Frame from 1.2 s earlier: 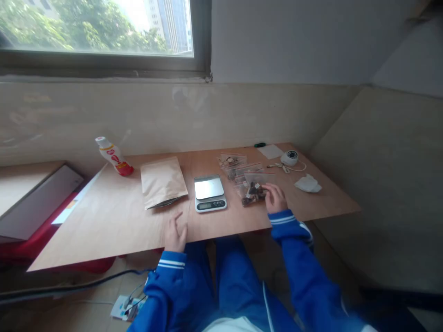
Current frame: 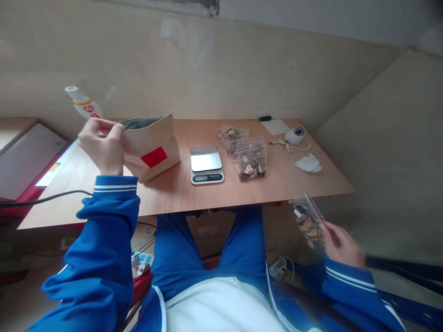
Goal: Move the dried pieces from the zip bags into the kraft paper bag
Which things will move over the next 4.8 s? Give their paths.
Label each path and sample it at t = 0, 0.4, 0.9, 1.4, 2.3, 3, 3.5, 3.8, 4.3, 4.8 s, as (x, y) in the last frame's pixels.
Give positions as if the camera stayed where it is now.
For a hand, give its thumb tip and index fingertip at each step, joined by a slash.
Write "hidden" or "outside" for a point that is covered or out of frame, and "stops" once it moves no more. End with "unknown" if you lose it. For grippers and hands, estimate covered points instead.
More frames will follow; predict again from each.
clear zip bag: (309, 224) (249, 211) (179, 178) (171, 186) (169, 179) (167, 173) (164, 176) (162, 176) (165, 175) (168, 170)
bunch of dried pieces: hidden hidden hidden hidden hidden hidden hidden hidden (172, 166) (169, 156)
left hand: (118, 125)/(113, 126) (107, 122)/(97, 117) (144, 163)/(138, 160) (167, 177)/(175, 179) (171, 179)/(173, 180) (170, 179)/(168, 176) (168, 180)/(165, 173) (165, 179)/(163, 176) stops
right hand: (321, 227)/(318, 222) (258, 211)/(252, 208) (190, 178)/(185, 178) (175, 177)/(174, 179) (180, 168)/(178, 168) (175, 158)/(168, 154) unknown

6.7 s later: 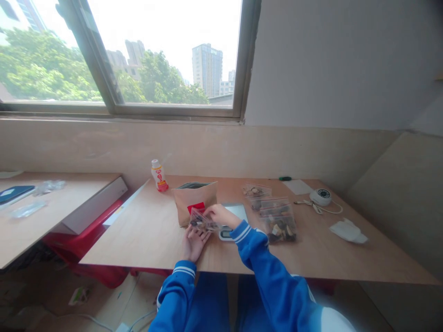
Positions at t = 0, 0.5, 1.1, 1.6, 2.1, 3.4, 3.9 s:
bunch of dried pieces: hidden hidden (209, 219) (212, 205) (194, 194) hidden hidden
left hand: (194, 225)/(198, 221) (196, 225)/(200, 219) (195, 225)/(201, 219) (196, 225)/(201, 220) (195, 224)/(201, 220) (202, 235)/(198, 218) (200, 229)/(198, 227)
right hand: (210, 214)/(201, 217) (203, 227)/(197, 218) (206, 224)/(199, 220) (207, 208)/(203, 204) (190, 197)/(186, 193) (203, 227)/(199, 228) (213, 213)/(204, 216)

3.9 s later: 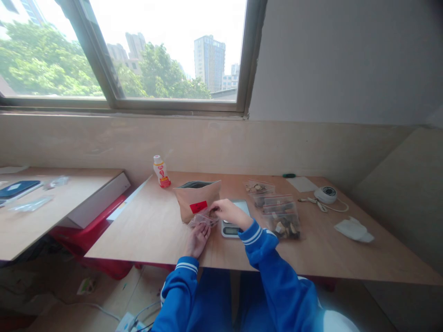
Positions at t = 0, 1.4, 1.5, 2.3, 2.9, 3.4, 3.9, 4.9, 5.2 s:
clear zip bag: (203, 222) (206, 223) (205, 224) (208, 222) (217, 220) (217, 221) (217, 220) (213, 220) (212, 221)
left hand: (203, 225)/(200, 224) (201, 222)/(204, 217) (201, 223)/(204, 216) (199, 221)/(204, 215) (209, 227)/(210, 218) (207, 226)/(208, 220) stops
right hand: (217, 211)/(207, 213) (221, 218)/(211, 222) (220, 224)/(209, 228) (210, 224)/(204, 220) (212, 220)/(210, 216) (209, 232)/(207, 222) (211, 225)/(211, 214) (217, 223)/(217, 226) (217, 214)/(219, 216)

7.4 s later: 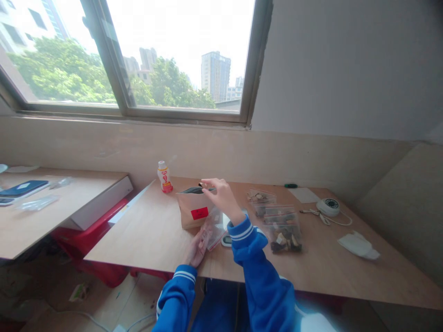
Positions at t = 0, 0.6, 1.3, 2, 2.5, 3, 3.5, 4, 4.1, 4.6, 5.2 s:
clear zip bag: (213, 231) (221, 235) (186, 249) (157, 238) (158, 242) stops
clear zip bag: (285, 234) (285, 234) (285, 234) (286, 242) (285, 253) (208, 261) (206, 262) (205, 262) (204, 262) (204, 262) (205, 234)
left hand: (204, 232)/(206, 225) (209, 237)/(211, 231) (175, 246)/(173, 244) (177, 241)/(173, 233) (199, 248)/(200, 243) (207, 247)/(210, 254) (207, 247)/(203, 257) (210, 258)/(211, 267) (210, 259)/(211, 266) (211, 263)/(208, 277) (206, 240)/(203, 228)
right hand: (206, 190)/(203, 183) (230, 222)/(231, 222) (267, 221)/(261, 221) (291, 231)/(288, 227) (297, 245)/(290, 243) (212, 251)/(208, 252) (209, 253)/(206, 256) (211, 258)/(209, 262) (210, 259)/(208, 262) (218, 243)/(218, 246) (216, 217)/(216, 212)

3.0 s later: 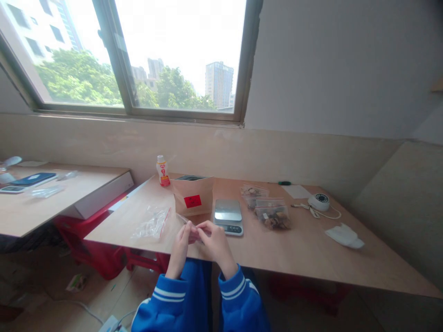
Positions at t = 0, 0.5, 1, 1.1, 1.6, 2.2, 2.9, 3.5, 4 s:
clear zip bag: (193, 234) (193, 238) (192, 238) (191, 238) (191, 236) (194, 215) stops
bunch of dried pieces: hidden hidden hidden hidden hidden hidden hidden (200, 203) (190, 178)
left hand: (193, 223)/(197, 232) (195, 226)/(191, 236) (196, 235)/(198, 246) (196, 235)/(198, 245) (196, 238)/(193, 251) (195, 222)/(193, 213) (194, 222)/(192, 216) stops
right hand: (198, 228)/(194, 229) (196, 232)/(193, 235) (198, 236)/(196, 240) (197, 237)/(196, 240) (205, 223)/(205, 227) (205, 201)/(206, 197) (196, 221)/(194, 210) (201, 208)/(197, 207) (189, 178)/(188, 177)

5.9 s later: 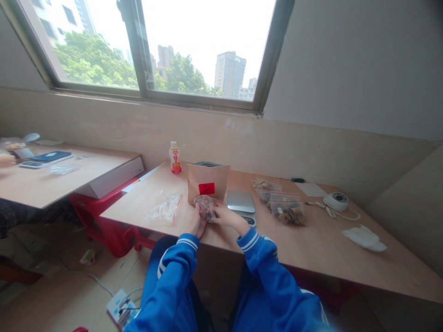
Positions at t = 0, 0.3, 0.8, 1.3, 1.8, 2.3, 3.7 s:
bunch of dried pieces: hidden (216, 211) (219, 189) (209, 167) (206, 161) hidden hidden
right hand: (210, 219)/(207, 217) (213, 217)/(208, 216) (218, 193)/(215, 187) (208, 170)/(202, 169) (204, 163)/(201, 158) (216, 169)/(214, 166) (211, 185)/(216, 202)

